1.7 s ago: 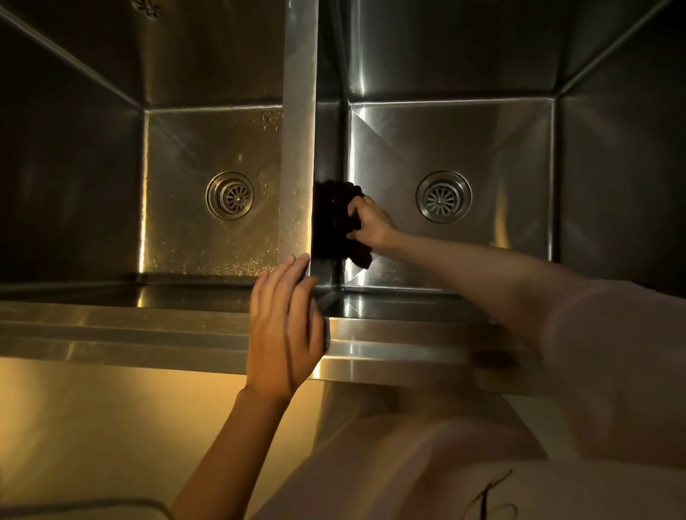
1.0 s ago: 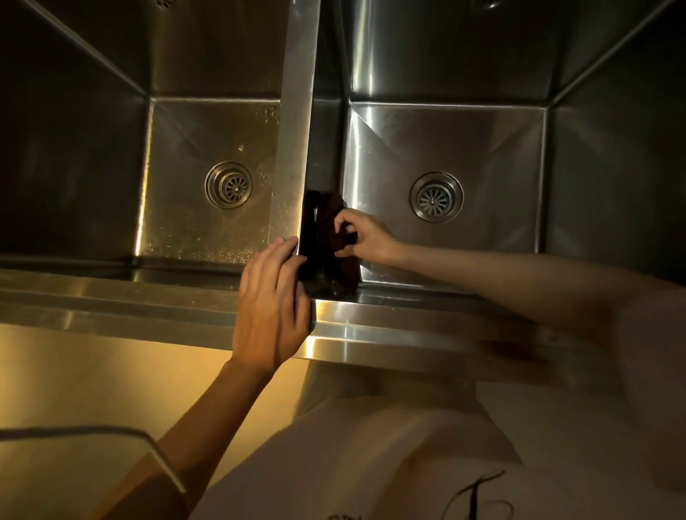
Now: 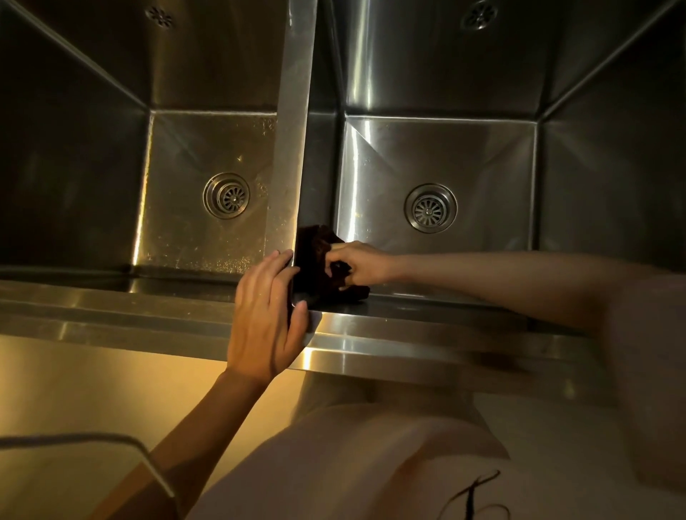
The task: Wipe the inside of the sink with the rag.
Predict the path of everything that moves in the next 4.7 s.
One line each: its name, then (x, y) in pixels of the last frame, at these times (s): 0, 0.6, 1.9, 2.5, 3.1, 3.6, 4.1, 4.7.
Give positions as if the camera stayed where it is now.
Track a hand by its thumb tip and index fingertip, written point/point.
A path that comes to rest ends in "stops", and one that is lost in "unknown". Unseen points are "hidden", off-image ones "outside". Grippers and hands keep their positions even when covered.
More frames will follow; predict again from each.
dark brown rag: (327, 266) (338, 280) (327, 244) (339, 276) (352, 288) (356, 286) (380, 291) (400, 293)
right hand: (341, 289)/(330, 276) (352, 287)/(333, 283) (331, 266)/(323, 243) (360, 284)/(338, 281) (365, 291)/(335, 287) (378, 289)/(354, 285) (409, 295)/(378, 292) (421, 298)/(391, 292)

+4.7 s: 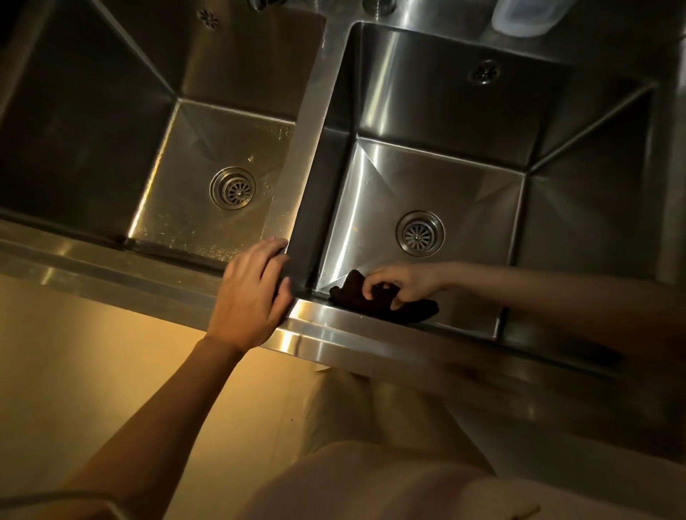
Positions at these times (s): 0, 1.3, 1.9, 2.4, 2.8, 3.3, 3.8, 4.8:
dark brown rag: (378, 300) (434, 311) (415, 311) (422, 309) (430, 316) (461, 319) (448, 321) (474, 326)
left hand: (287, 277)/(286, 259) (374, 302)/(372, 293) (373, 302)/(374, 291) (374, 303)/(373, 286) (378, 301)/(377, 285) (376, 303)/(372, 291) (380, 304)/(372, 293) (445, 311)/(441, 304)
right hand: (396, 308)/(370, 299) (443, 318)/(414, 310) (427, 314)/(405, 306) (433, 314)/(404, 304) (443, 316)/(419, 312) (475, 327)/(448, 320) (462, 322)/(437, 316) (480, 321)/(455, 322)

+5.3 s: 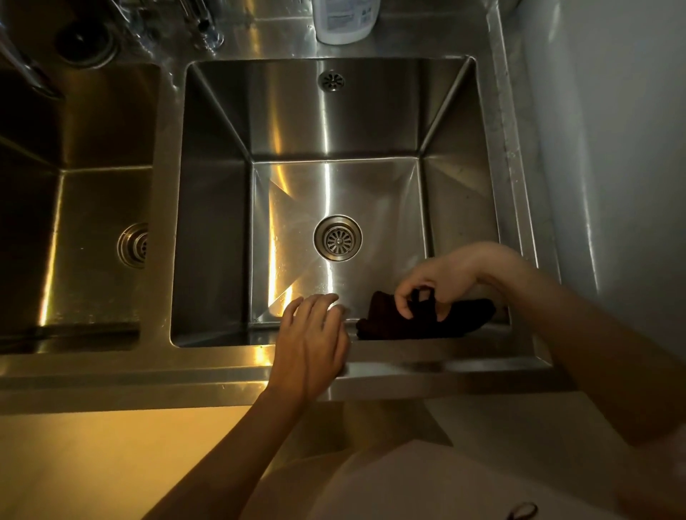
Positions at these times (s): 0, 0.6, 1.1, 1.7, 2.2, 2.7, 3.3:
dark brown rag: (424, 317) (422, 315) (427, 315) (433, 316) (449, 313) (401, 279) (320, 232)
left hand: (342, 321)/(340, 314) (341, 323)/(340, 314) (342, 322)/(340, 314) (340, 321)/(339, 312) (341, 323)/(339, 315) (277, 254)/(281, 246) (226, 192)/(236, 188)
right hand: (443, 319)/(410, 321) (422, 303)/(408, 315) unknown

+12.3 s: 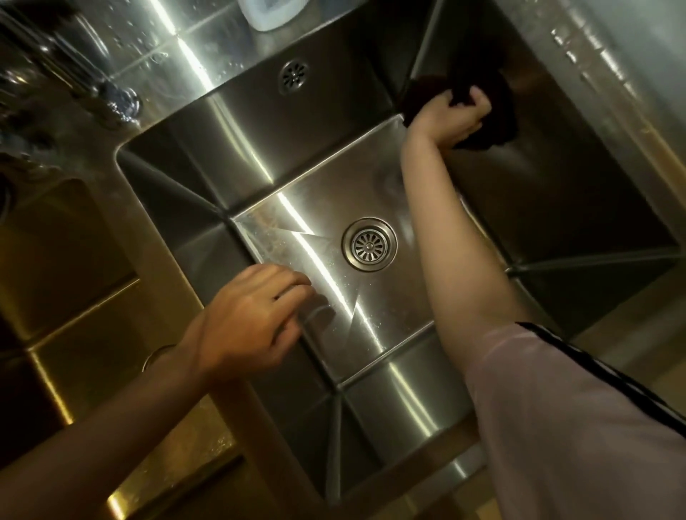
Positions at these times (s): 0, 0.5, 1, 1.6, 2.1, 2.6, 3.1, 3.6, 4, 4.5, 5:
dark brown rag: hidden hidden (433, 88) (399, 123) (387, 124) (350, 152) (319, 186) (315, 200) (299, 250) (322, 292) (376, 296)
left hand: (299, 316)/(308, 294) (301, 316)/(308, 294) (301, 312)/(307, 292) (302, 308)/(310, 287) (301, 312)/(309, 291) (301, 310)/(310, 289) (298, 311)/(307, 290) stops

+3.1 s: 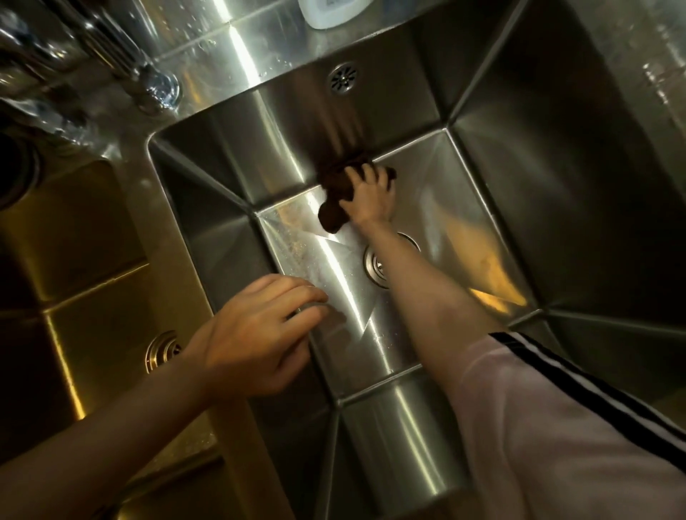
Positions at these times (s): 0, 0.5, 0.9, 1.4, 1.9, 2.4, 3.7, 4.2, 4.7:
dark brown rag: (349, 193) (343, 207) (319, 256) (336, 303) (392, 316) (376, 336) (453, 310) (489, 360) outside
left hand: (310, 334)/(322, 311) (309, 331)/(320, 311) (307, 326)/(317, 308) (307, 325)/(315, 310) (307, 329)/(320, 304) (308, 332)/(323, 309) (305, 332)/(314, 309) (298, 347)/(290, 299) outside
right hand: (342, 203)/(350, 169) (329, 222)/(340, 185) (327, 278)/(311, 243) (350, 324)/(323, 294) (410, 332)/(368, 320) (403, 353)/(368, 335) (459, 308)/(434, 296) (504, 372)/(495, 341) outside

